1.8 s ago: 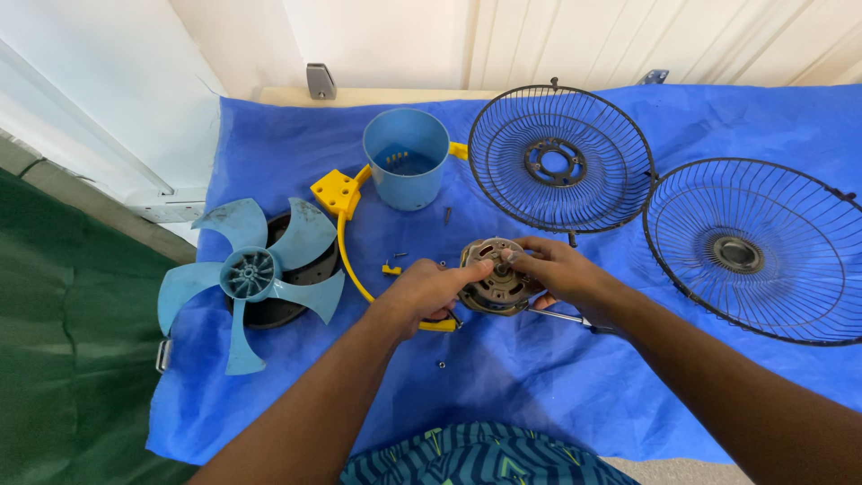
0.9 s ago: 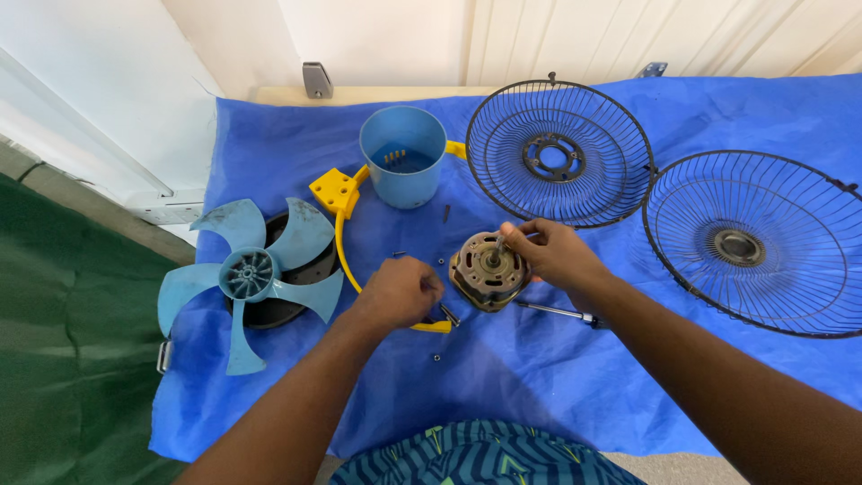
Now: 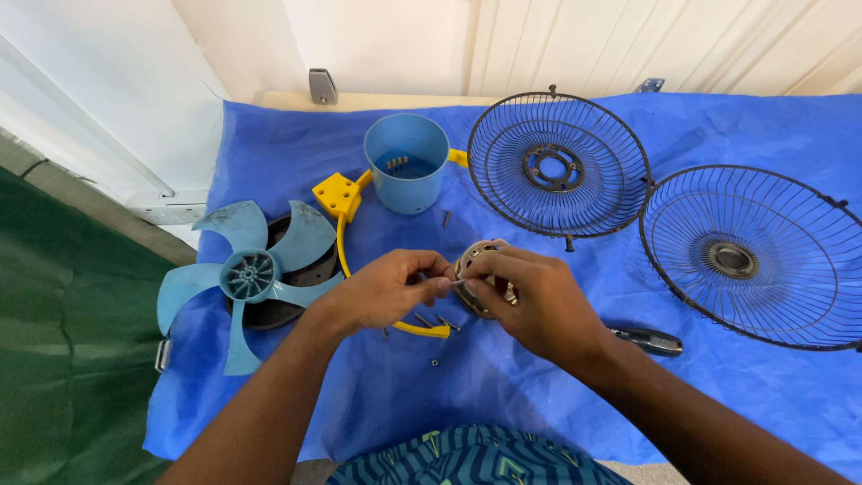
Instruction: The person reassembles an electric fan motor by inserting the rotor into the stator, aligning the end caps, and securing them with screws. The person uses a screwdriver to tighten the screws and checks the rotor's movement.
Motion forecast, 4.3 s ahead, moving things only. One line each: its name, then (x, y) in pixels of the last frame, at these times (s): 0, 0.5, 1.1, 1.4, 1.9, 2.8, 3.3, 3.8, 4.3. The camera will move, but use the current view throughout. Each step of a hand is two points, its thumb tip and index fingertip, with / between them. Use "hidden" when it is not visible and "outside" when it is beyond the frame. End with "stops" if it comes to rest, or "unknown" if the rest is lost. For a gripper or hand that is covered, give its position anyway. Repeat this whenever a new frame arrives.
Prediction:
metal fan motor: (486, 278) (486, 278) (486, 278) (486, 278) (479, 276) (503, 265) (519, 261) stops
left hand: (449, 289)/(454, 289) (425, 273)/(427, 258) (437, 262)/(435, 258) (440, 265)/(441, 270) (446, 273)/(454, 279) (464, 262)/(470, 266) (480, 248)/(484, 252) (489, 251)/(489, 253) (500, 249)/(487, 270)
right hand: (468, 291)/(469, 280) (467, 258)/(466, 256) (446, 266)/(455, 260) (464, 250)/(458, 245) (459, 304)/(443, 261) (478, 299)/(487, 254) (493, 287)/(519, 246) (497, 288)/(523, 245) (498, 282)/(528, 242)

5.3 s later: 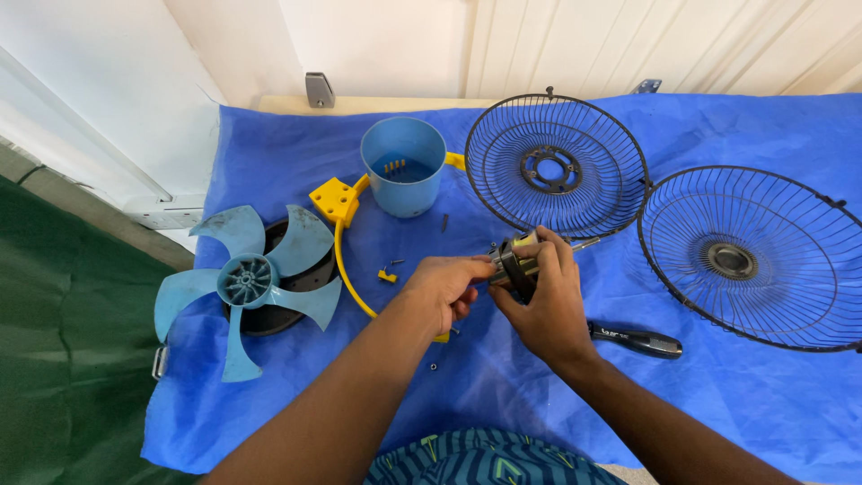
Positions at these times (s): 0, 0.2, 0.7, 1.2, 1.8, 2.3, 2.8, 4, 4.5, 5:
metal fan motor: (519, 265) (517, 264) (521, 259) (522, 258) (512, 273) (514, 269) (511, 272) (514, 279) (513, 277) (506, 282)
left hand: (493, 267)/(493, 264) (488, 277)/(487, 266) (485, 280)/(484, 259) (510, 277)/(505, 245) (477, 252)/(483, 259) (493, 260)/(491, 255) (492, 261)/(490, 257) (493, 274)/(489, 266) (485, 267)/(487, 266) (477, 264)/(480, 263)
right hand: (495, 290)/(524, 248) (495, 289)/(525, 247) (499, 282)/(532, 241) (504, 268)/(521, 236) (506, 249)/(505, 245) (513, 247)/(513, 240) (506, 243)/(510, 238) (517, 242)/(518, 241) (514, 263)/(513, 253) (505, 255)/(507, 242)

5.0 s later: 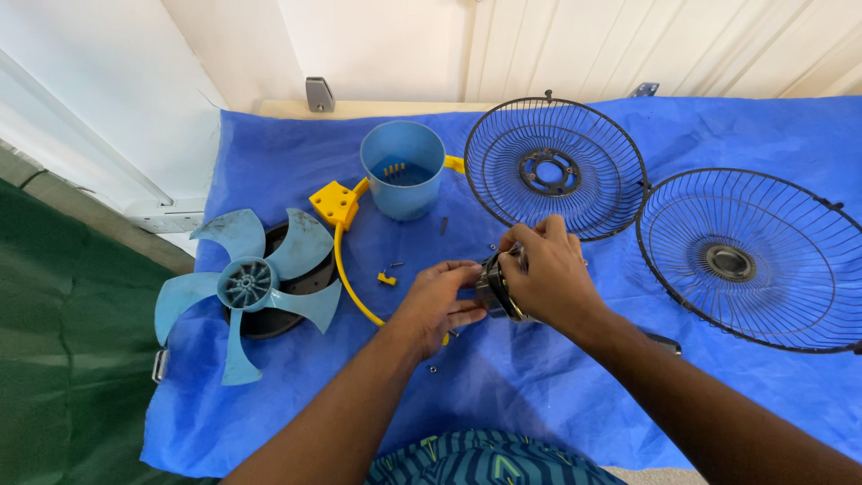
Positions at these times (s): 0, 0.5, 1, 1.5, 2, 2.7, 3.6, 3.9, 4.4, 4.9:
metal fan motor: (505, 286) (487, 287) (500, 294) (500, 274) (505, 286) (480, 278) stops
left hand: (475, 268)/(479, 267) (470, 265)/(486, 283) (492, 272)/(493, 299) (480, 269)/(490, 281) (496, 288)/(488, 248) (508, 280)/(451, 254) (509, 279)/(463, 246) (511, 281)/(457, 236) (509, 280)/(460, 237) (504, 280)/(463, 237)
right hand: (503, 259)/(505, 245) (477, 297)/(473, 251) (543, 241)/(539, 254) (536, 253)/(511, 265) (524, 278)/(506, 243) (499, 270)/(493, 269) (493, 252)/(497, 254) (489, 250)/(487, 252) (491, 252)/(492, 253) (486, 247)/(494, 244)

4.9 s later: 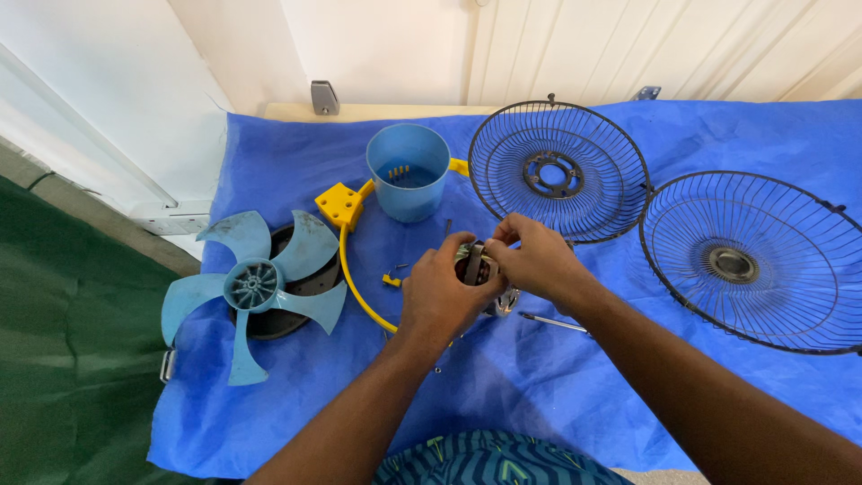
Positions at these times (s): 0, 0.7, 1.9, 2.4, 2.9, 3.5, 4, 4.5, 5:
metal fan motor: (481, 275) (477, 275) (482, 265) (516, 286) (511, 281) stops
long metal screw: hidden hidden (455, 332) (455, 332) (455, 332) (462, 306) (501, 269) (515, 248) (509, 208)
left hand: (509, 280)/(467, 236) (507, 279)/(465, 242) (464, 261)/(468, 257) (493, 308)/(477, 305) (441, 325)/(445, 316) (453, 309)/(453, 300) (487, 276)/(489, 272) (452, 271)/(452, 261) (495, 242)/(489, 267)
right hand: (490, 247)/(498, 244) (481, 250)/(491, 246) (526, 261)/(492, 256) (537, 262)/(515, 273) (524, 258)/(510, 267) (550, 240)/(551, 248) (528, 284)/(523, 265) (530, 243)/(533, 236) (521, 209)/(526, 208)

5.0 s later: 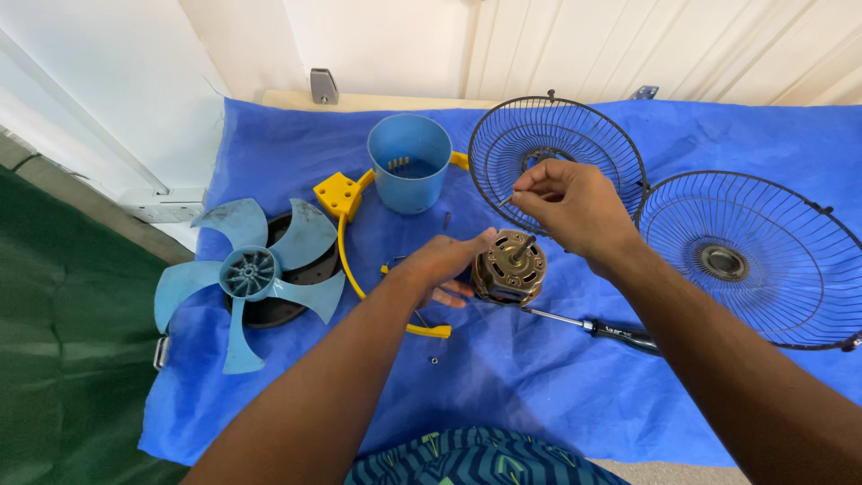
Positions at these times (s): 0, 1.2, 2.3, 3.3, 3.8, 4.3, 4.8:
metal fan motor: (508, 268) (503, 272) (498, 274) (509, 275) (524, 275) (534, 272) (511, 273)
long metal screw: (506, 201) (473, 253) hidden hidden hidden hidden hidden
left hand: (491, 235)/(484, 261) (469, 269)/(471, 271) (459, 269)/(465, 273) (488, 253)/(482, 264) (504, 248)/(498, 261) (524, 245)/(519, 261) (488, 245)/(493, 258)
right hand: (518, 202)/(523, 201) (485, 252)/(481, 245) (481, 250)/(478, 240) (500, 284)/(495, 236) (520, 284)/(525, 241) (538, 278)/(541, 227) (529, 275)/(534, 234)

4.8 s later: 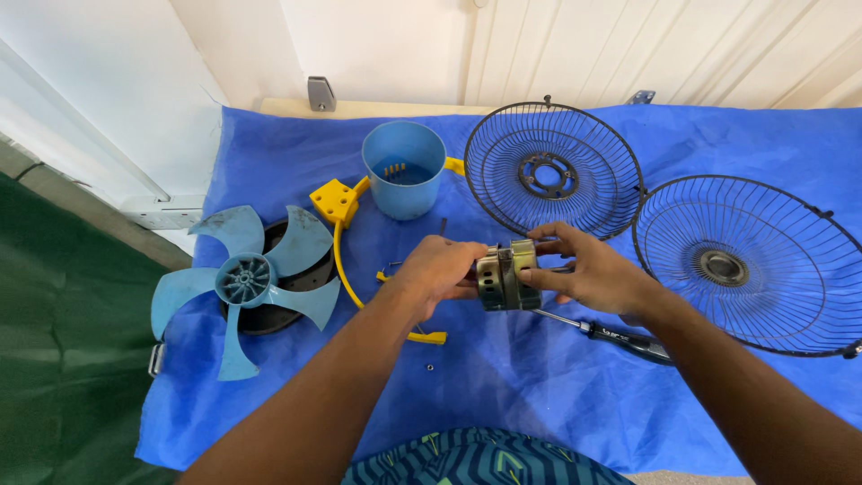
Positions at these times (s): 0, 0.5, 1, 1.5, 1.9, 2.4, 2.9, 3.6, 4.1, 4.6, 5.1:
metal fan motor: (508, 276) (490, 277) (507, 272) (507, 273) (506, 274) (503, 276) (504, 275) (501, 275) (503, 273) stops
left hand: (485, 249)/(490, 261) (457, 262)/(462, 261) (466, 260)/(475, 258) (428, 271)/(437, 262) (376, 268)/(381, 259) (381, 281)/(375, 266) (405, 367)/(416, 333) (394, 326)/(389, 317) (416, 367)/(418, 337) (439, 353)/(437, 347) (496, 241)/(491, 236)
right hand: (525, 278)/(531, 237) (508, 286)/(520, 244) (524, 269)/(518, 251) (505, 267)/(517, 248) (505, 269)/(518, 250) (504, 272)/(518, 255) (503, 274)/(520, 254) (503, 277)/(518, 258) (505, 274)/(523, 256) (508, 270)/(524, 252) (510, 266)/(523, 251)

